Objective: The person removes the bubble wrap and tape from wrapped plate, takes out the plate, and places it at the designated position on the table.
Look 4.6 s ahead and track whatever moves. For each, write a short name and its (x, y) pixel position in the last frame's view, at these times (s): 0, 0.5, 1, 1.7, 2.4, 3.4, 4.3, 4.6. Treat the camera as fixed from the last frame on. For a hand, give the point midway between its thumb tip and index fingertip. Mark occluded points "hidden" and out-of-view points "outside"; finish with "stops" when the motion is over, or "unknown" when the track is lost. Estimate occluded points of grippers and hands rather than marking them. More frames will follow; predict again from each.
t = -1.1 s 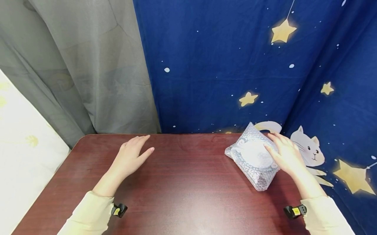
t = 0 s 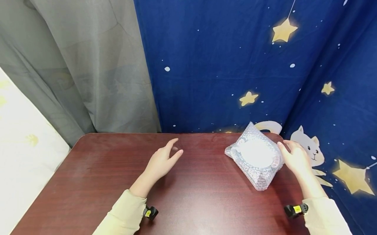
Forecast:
left hand: (177, 145) (187, 144) (197, 143) (210, 144) (219, 147) (229, 152) (232, 153) (233, 154)

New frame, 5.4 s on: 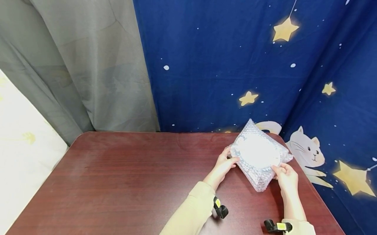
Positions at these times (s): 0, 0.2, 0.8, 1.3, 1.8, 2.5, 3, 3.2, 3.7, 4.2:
white plate with green lettered rim: (258, 152) (257, 151) (253, 151) (248, 150) (243, 150) (230, 151) (220, 153) (216, 155) (208, 158) (203, 161)
clear bubble wrap sheet: (257, 155) (256, 155) (252, 154) (248, 154) (242, 153) (228, 154) (219, 157) (215, 159) (207, 162) (201, 164)
left hand: (234, 153) (234, 153) (228, 153) (223, 152) (218, 151) (204, 152) (193, 155) (190, 156) (183, 159) (177, 161)
right hand: (273, 165) (272, 165) (268, 163) (264, 162) (259, 162) (245, 164) (235, 166) (232, 168) (223, 169) (216, 171)

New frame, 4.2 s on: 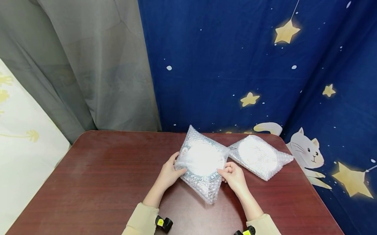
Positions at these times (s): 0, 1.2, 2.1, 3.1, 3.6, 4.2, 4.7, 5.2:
right hand: (217, 170) (213, 171) (211, 167) (209, 169) (209, 170) (210, 173) (211, 175) (211, 169)

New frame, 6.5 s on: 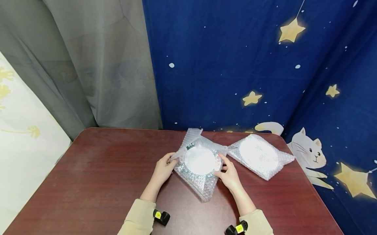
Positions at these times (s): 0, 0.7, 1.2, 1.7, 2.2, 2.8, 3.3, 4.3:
clear bubble wrap sheet: (199, 164) (193, 160) (190, 160) (190, 160) (191, 160) (192, 159) (193, 158) (196, 159)
left hand: (174, 157) (165, 158) (148, 150) (152, 152) (149, 152) (151, 151) (150, 150) (148, 153)
right hand: (214, 164) (215, 165) (215, 164) (208, 171) (202, 177) (212, 170) (222, 165) (239, 167)

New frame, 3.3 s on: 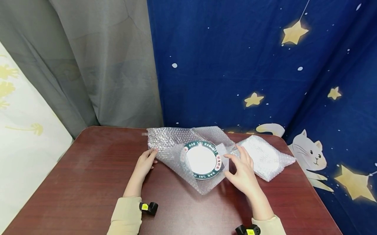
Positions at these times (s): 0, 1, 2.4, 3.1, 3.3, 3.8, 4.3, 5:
left hand: (152, 149) (150, 151) (150, 160) (152, 162) (153, 163) (159, 167) (170, 168) (177, 162)
right hand: (223, 165) (240, 167) (229, 176) (224, 178) stops

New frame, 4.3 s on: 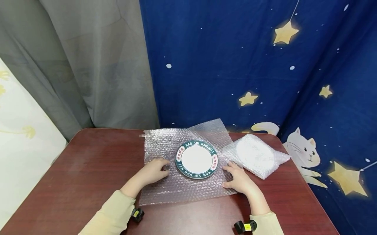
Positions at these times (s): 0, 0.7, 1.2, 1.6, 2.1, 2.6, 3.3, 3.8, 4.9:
white plate with green lettered rim: (197, 159) (196, 159) (196, 159) (196, 159) (196, 160) (195, 159) (189, 154) (183, 151) (162, 144)
left hand: (167, 168) (174, 162) (175, 162) (175, 162) (175, 162) (173, 161) (167, 157) (160, 157) (140, 151)

